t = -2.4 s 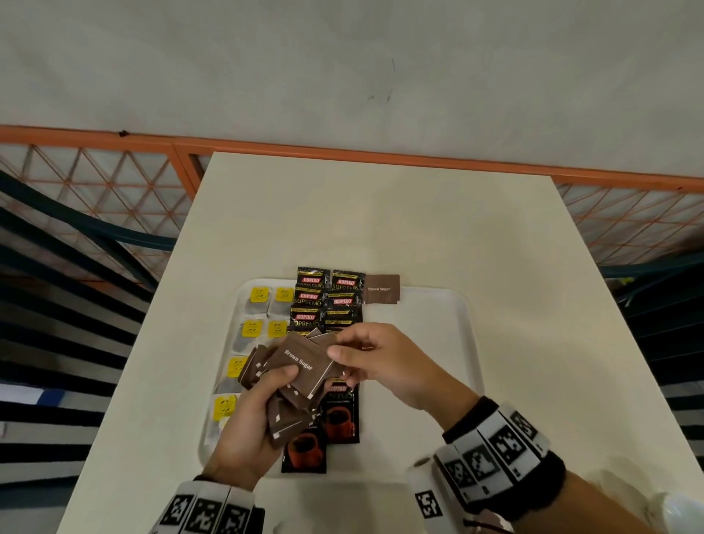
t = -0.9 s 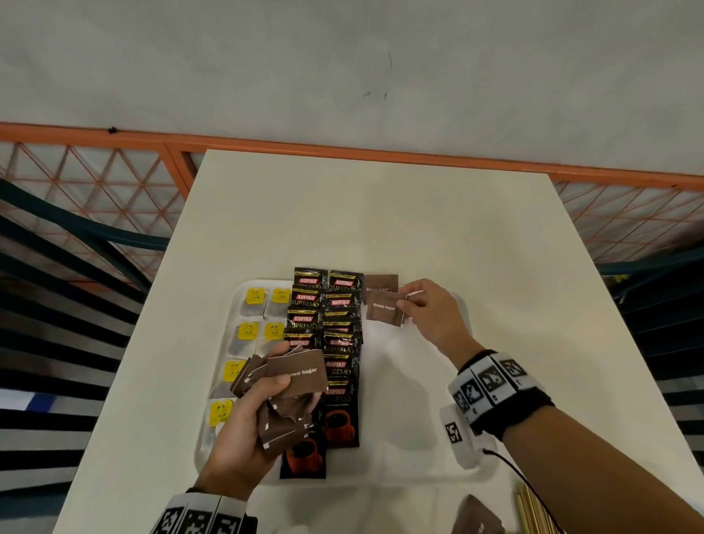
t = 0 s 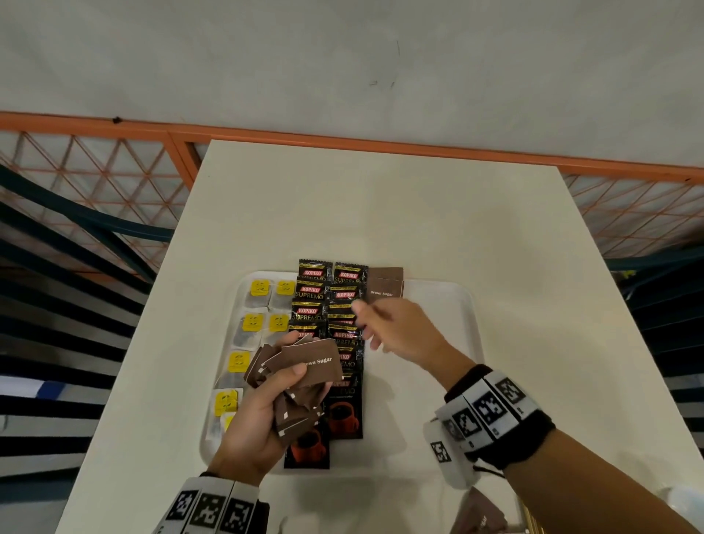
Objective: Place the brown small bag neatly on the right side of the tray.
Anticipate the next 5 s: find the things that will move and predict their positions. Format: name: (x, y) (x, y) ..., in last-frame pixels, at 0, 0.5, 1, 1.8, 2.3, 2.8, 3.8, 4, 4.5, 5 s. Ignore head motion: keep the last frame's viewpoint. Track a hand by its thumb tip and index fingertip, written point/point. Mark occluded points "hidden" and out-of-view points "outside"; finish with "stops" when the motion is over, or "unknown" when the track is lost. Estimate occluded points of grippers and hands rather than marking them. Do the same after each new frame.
stack of brown sugar packets: (289, 388) (282, 393) (279, 396) (297, 397) (291, 408) (292, 402) (297, 402) (294, 409) stops
brown sugar packet: (312, 362) (350, 339) (388, 306) (385, 300) stops
brown sugar packet: hidden hidden hidden (309, 361) (379, 320) (385, 314) stops
brown sugar packet: hidden hidden hidden hidden (307, 387) (309, 379) (348, 331) (386, 326) (399, 314) (386, 323)
left hand: (314, 369)/(306, 334) (302, 372)/(297, 334) (284, 387)/(295, 340) (322, 375)/(324, 343) (295, 379)/(310, 346) (297, 376)/(306, 343) (311, 382)/(313, 344) (308, 386)/(311, 350) stops
right hand: (354, 305)/(360, 326) (365, 332)/(360, 332) (403, 304)/(401, 302) (332, 354)/(328, 346) (394, 321)/(393, 316) (396, 311)/(405, 309) (365, 344)/(353, 337) (399, 336)/(399, 326) (421, 308)/(413, 309) (404, 310)/(400, 306)

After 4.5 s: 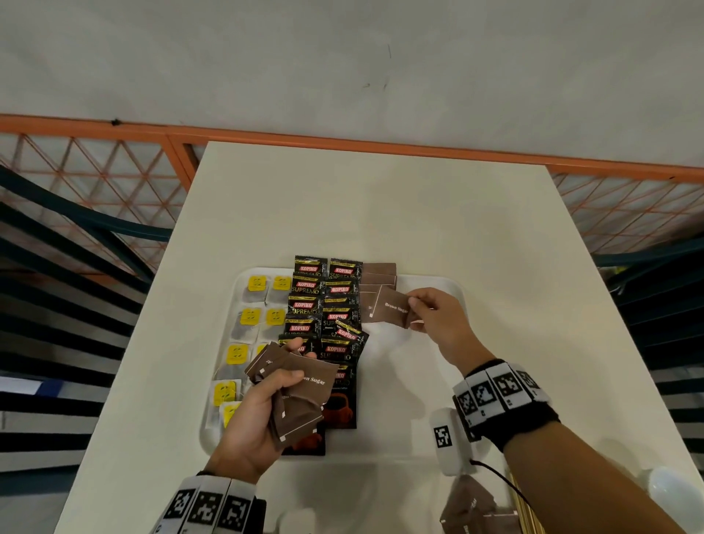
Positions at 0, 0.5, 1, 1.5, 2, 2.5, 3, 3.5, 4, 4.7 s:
brown sugar packet: (392, 307) (380, 317) (381, 316) (380, 320) (376, 321) (377, 312) (377, 312) (377, 312) (377, 312) hidden
brown sugar packet: (311, 380) (307, 380) (304, 382) (302, 383) (311, 377) (349, 346) (382, 329) (377, 331) stops
brown sugar packet: hidden hidden hidden hidden hidden hidden hidden hidden (316, 391) (354, 376)
left hand: (304, 372)/(308, 341) (299, 373)/(304, 342) (297, 375)/(301, 343) (294, 376)/(298, 344) (303, 368)/(304, 334) (305, 370)/(304, 342) (294, 371)/(299, 347) (299, 366)/(301, 343) (305, 350)/(304, 330) (299, 373)/(291, 342)
right hand: (413, 301)/(405, 301) (397, 303)/(393, 300) (363, 340)/(366, 340) (393, 330)/(396, 318) (378, 324)/(382, 322) (367, 346)/(358, 342) (396, 327)/(399, 326) (389, 322)/(400, 320) (319, 404)/(321, 404) (382, 362)/(371, 359)

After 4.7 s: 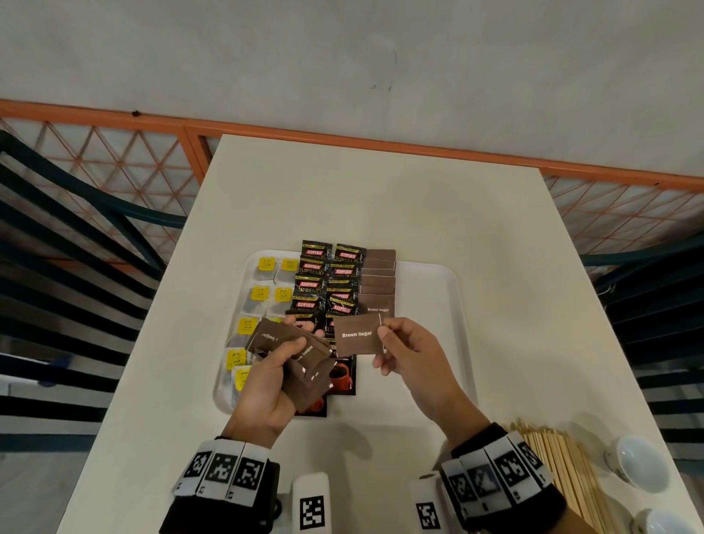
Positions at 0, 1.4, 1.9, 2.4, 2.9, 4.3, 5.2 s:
stack of brown sugar packets: (295, 361) (302, 369) (306, 375) (291, 370) (298, 370) (287, 386) (310, 405)
brown sugar packet: (357, 335) (373, 319) (373, 319) (373, 319) hidden hidden hidden
brown sugar packet: hidden (325, 368) (347, 365) (391, 326) (376, 327) (379, 318) hidden
brown sugar packet: hidden hidden hidden hidden (315, 357) (379, 345) (378, 337)
left hand: (307, 338)/(300, 310) (322, 347)/(327, 329) (335, 356)/(331, 330) (304, 343)/(315, 343) (301, 345)/(314, 338) (304, 358)/(301, 348) (337, 374)/(344, 372)
right hand: (381, 329)/(372, 328) (330, 354)/(335, 342) (351, 355)/(345, 351) (402, 329)/(399, 321) (388, 324)/(394, 319) (390, 347)/(384, 340) (321, 343)/(321, 345)

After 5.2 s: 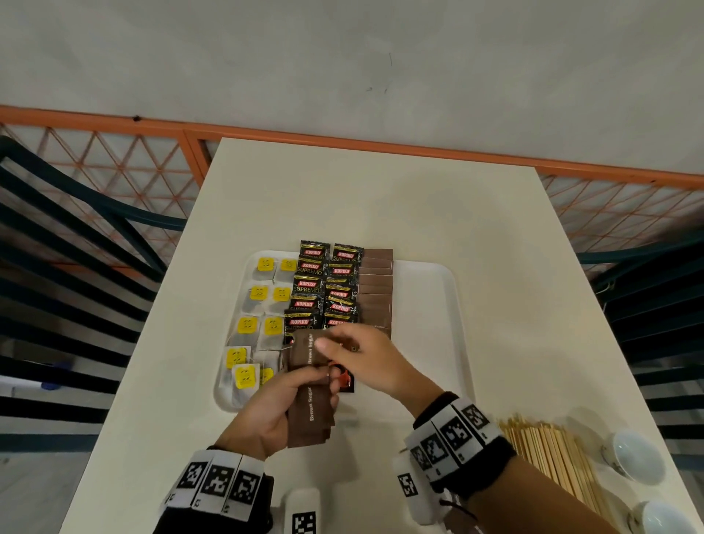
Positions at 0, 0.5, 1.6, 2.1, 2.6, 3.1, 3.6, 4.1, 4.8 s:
stack of brown sugar packets: (308, 401) (300, 397) (301, 418) (260, 405) (285, 401) (291, 405) (287, 401) (298, 403) (295, 400)
brown sugar packet: (310, 349) (331, 347) (337, 387) (382, 356) (373, 355) stops
brown sugar packet: hidden hidden hidden hidden hidden (332, 367) (386, 366) (375, 368) (366, 383)
left hand: (335, 370)/(342, 368) (301, 355)/(324, 361) (333, 389)/(339, 376) (276, 384)/(283, 357) (300, 372)/(304, 369) (316, 376)/(316, 368) (296, 376)/(306, 364) (315, 381)/(317, 370) (307, 378)/(306, 370)
right hand: (318, 340)/(319, 342) (333, 336)/(340, 324) (348, 376)/(351, 374) (394, 354)/(398, 349) (380, 341)/(393, 340) (347, 366)/(346, 362) (395, 370)/(400, 371) (378, 364)/(395, 356) (370, 374)/(376, 379)

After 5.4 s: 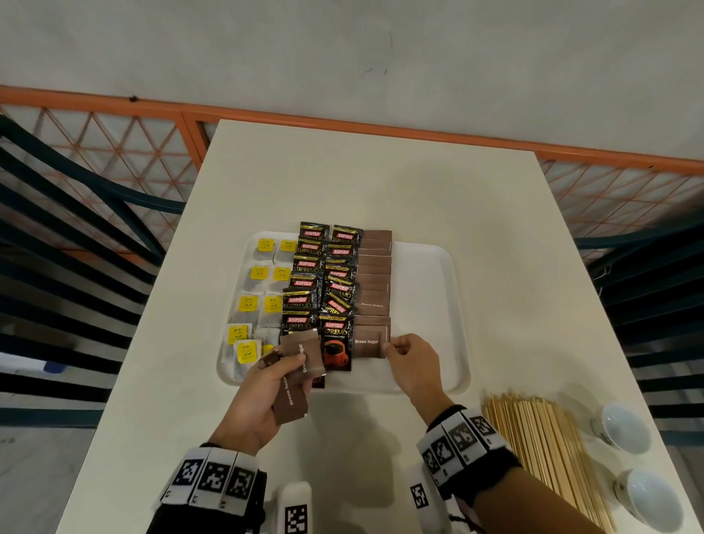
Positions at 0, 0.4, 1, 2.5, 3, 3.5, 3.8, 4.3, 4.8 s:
stack of brown sugar packets: (293, 375) (279, 372) (264, 375) (338, 321) (301, 330) (267, 393) (295, 416) (301, 422) (268, 399)
brown sugar packet: (303, 352) (288, 352) (274, 353) (339, 322) (315, 312) (368, 341) (372, 339) (372, 339) hidden
brown sugar packet: hidden hidden hidden hidden hidden hidden (331, 385) (372, 377) (372, 352)
left hand: (306, 355)/(304, 347) (291, 351)/(293, 342) (275, 352)/(275, 341) (337, 316)/(341, 313) (317, 311)/(318, 294) (278, 355)/(288, 343) (320, 354)/(332, 372) (322, 383)/(324, 379) (275, 387)/(286, 367)
right hand: (387, 340)/(389, 342) (372, 322)/(380, 314) (339, 295)/(355, 288) (339, 358)/(344, 327) (347, 321)/(341, 320) (369, 359)/(369, 353) (340, 389)/(338, 387) (381, 380)/(383, 374) (381, 354)/(391, 349)

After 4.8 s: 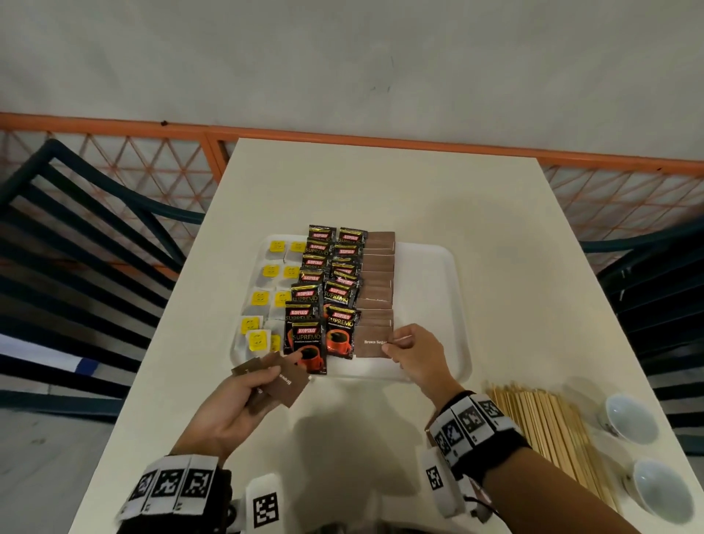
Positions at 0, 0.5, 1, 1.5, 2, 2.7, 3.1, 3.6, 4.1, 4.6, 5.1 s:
stack of brown sugar packets: (275, 380) (311, 366) (331, 372) (348, 388) hidden hidden hidden hidden hidden hidden hidden
brown sugar packet: (286, 380) (327, 357) (353, 344) (354, 372) (377, 343) (375, 337) (375, 337) hidden hidden hidden hidden
brown sugar packet: hidden hidden hidden hidden (323, 381) (360, 374) (380, 362) (379, 361) (392, 368) stops
pile of brown sugar packets: (453, 434) (453, 434) (453, 434) (453, 434) (453, 434) (453, 434) (453, 434) (453, 434) (481, 462) (441, 451) (441, 396)
left hand: (281, 369)/(292, 352) (325, 347)/(325, 336) (346, 359)/(344, 354) (347, 378)/(349, 366) (327, 369)/(340, 354) (353, 361)/(359, 344) (360, 356)/(365, 348) (356, 356)/(359, 341) (471, 477)/(455, 397) (439, 468)/(435, 436) (441, 396)/(432, 378)
right hand: (383, 345)/(393, 340) (339, 355)/(337, 352) (355, 347)/(354, 333) (359, 379)/(360, 357) (390, 347)/(395, 345) (367, 360)/(361, 352) (393, 362)/(396, 362) (410, 355)/(418, 343) (472, 498)/(483, 414) (445, 469)/(442, 437) (428, 403)/(441, 381)

